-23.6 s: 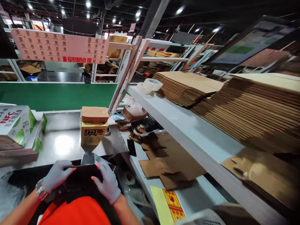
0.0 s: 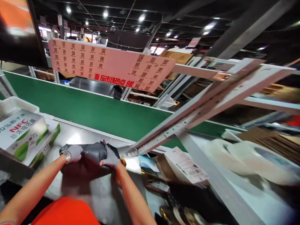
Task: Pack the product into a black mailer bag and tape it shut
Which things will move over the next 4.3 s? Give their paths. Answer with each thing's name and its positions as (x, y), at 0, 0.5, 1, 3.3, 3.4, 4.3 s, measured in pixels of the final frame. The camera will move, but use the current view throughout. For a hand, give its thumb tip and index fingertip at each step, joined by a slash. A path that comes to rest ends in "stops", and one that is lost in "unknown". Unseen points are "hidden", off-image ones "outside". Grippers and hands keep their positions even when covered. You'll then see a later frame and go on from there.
black mailer bag: (94, 156) (92, 160) (88, 160) (90, 173) stops
right hand: (102, 154)/(105, 142) (98, 158)/(98, 156) unknown

